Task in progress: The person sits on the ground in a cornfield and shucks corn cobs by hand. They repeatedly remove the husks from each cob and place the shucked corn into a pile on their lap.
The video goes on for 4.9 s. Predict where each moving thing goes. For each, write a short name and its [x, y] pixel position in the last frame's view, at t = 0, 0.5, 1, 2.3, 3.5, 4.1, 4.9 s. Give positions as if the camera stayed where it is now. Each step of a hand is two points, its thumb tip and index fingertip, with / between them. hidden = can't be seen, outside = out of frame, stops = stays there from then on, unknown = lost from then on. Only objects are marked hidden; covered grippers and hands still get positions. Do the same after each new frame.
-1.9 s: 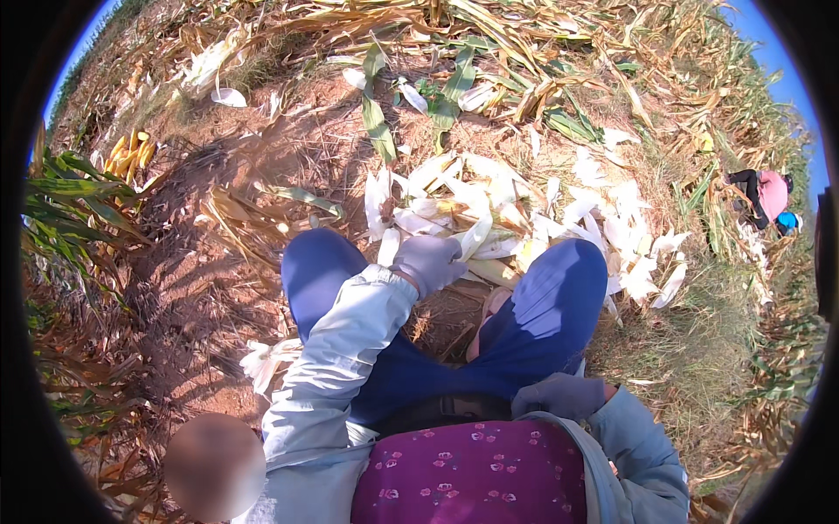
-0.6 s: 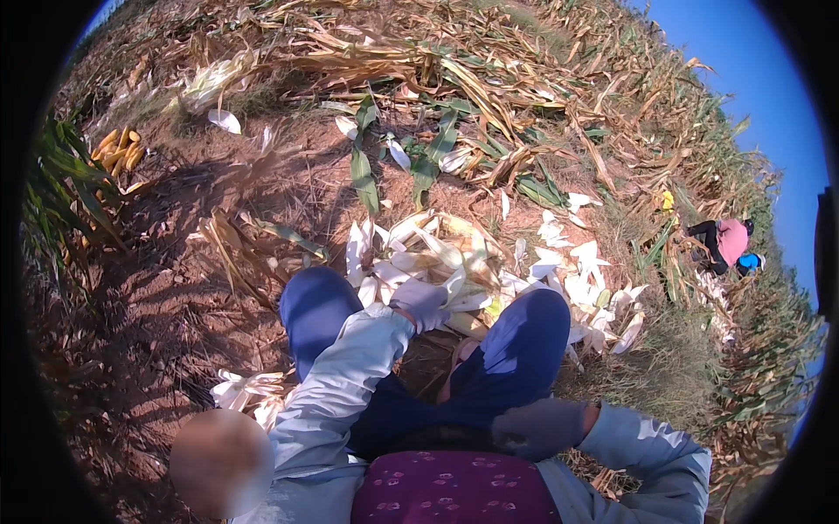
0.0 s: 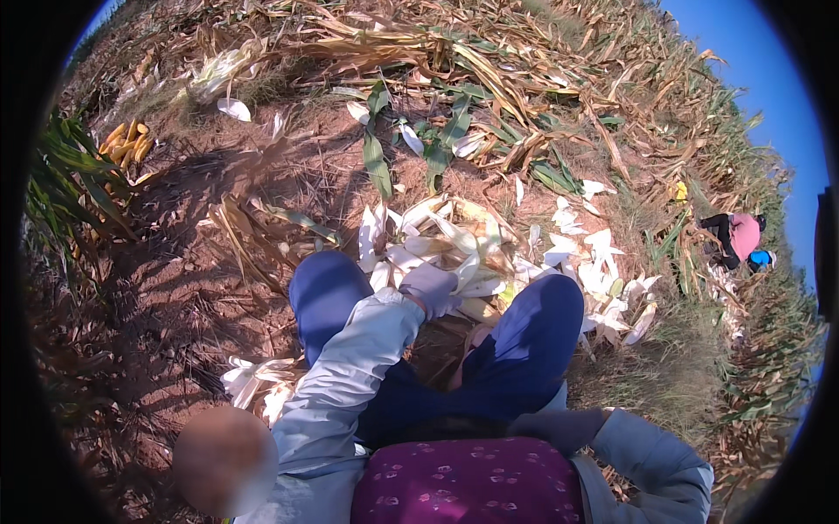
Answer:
small ear of corn: hidden hidden hidden hidden [625, 345] [497, 211] [477, 178]
left hand: [457, 300]/[444, 291] [460, 302]/[450, 290] [456, 304]/[447, 293] [451, 306]/[444, 290] [459, 307]/[457, 293] [483, 238]/[491, 178] [483, 187]/[471, 176]
right hand: [521, 454]/[505, 440] [514, 446]/[508, 434] [507, 444]/[502, 433] [570, 326]/[568, 323] [616, 345]/[611, 341] [517, 225]/[515, 210] [489, 167]/[485, 175]

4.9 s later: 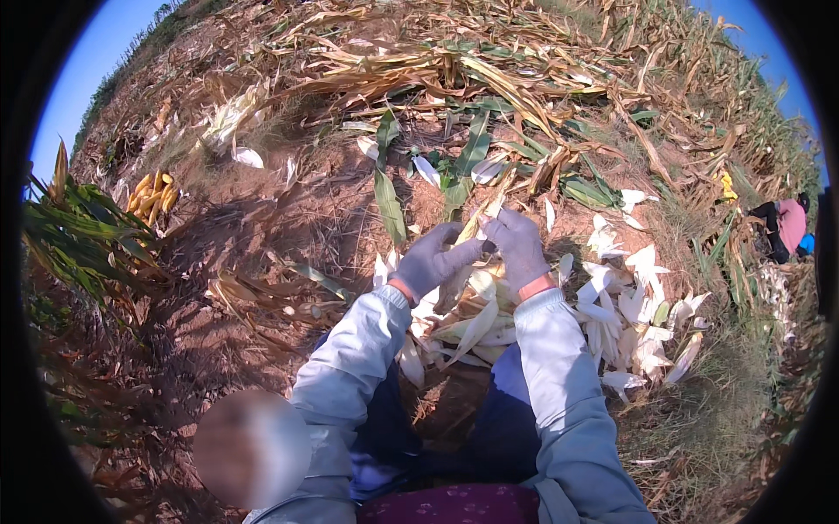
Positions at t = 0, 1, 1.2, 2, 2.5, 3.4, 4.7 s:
small ear of corn: [472, 233] [460, 279] [459, 285] [465, 262] [416, 232] [454, 239] [499, 222]
strip of pale corn husk: hidden hidden hidden [494, 220] [563, 282] hidden hidden
left hand: [477, 246]/[468, 230] [461, 229]/[448, 244] [460, 237]/[446, 249] [437, 211]/[436, 222] [358, 190]/[364, 199] [428, 202]/[428, 232] [398, 197]/[410, 213]
right hand: [484, 220]/[482, 228] [462, 240]/[466, 239] [462, 247]/[466, 245] [493, 216]/[490, 220] [581, 252]/[584, 247] [474, 269]/[477, 236] [527, 201]/[523, 207]

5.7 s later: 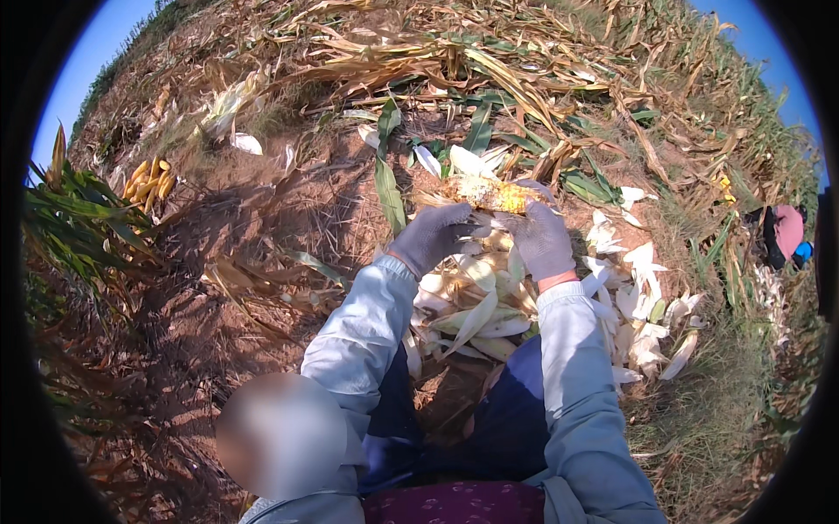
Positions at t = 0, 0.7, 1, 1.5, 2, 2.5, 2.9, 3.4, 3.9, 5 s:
small ear of corn: [492, 195] [474, 211] [498, 220] [578, 239] hidden hidden hidden hidden hidden hidden
left hand: [462, 205]/[475, 209] [453, 207]/[460, 207] [468, 225]/[470, 223] [425, 253]/[413, 248] [414, 247]/[409, 244] [441, 260]/[438, 245] [579, 491]/[594, 458] [556, 404]/[561, 384] [504, 256]/[499, 263] [491, 299]/[486, 303]
right hand: [531, 201]/[521, 184] [499, 216]/[491, 203] [515, 215]/[512, 209] [577, 222]/[587, 221] [334, 158]/[330, 141] [567, 273]/[576, 242] [630, 311]/[630, 305] [550, 292]/[552, 277] [554, 289]/[560, 288] [568, 341]/[569, 338]

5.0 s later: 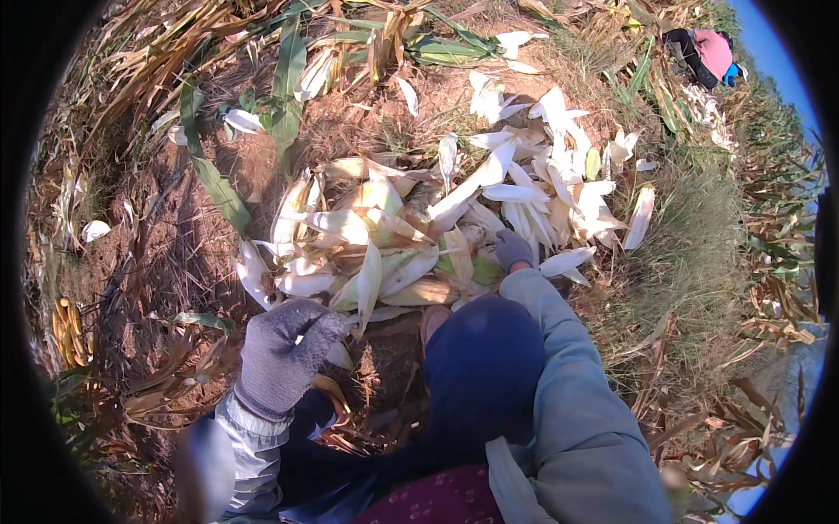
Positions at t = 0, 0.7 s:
left hand: [333, 326]/[333, 328] [325, 311]/[322, 307]

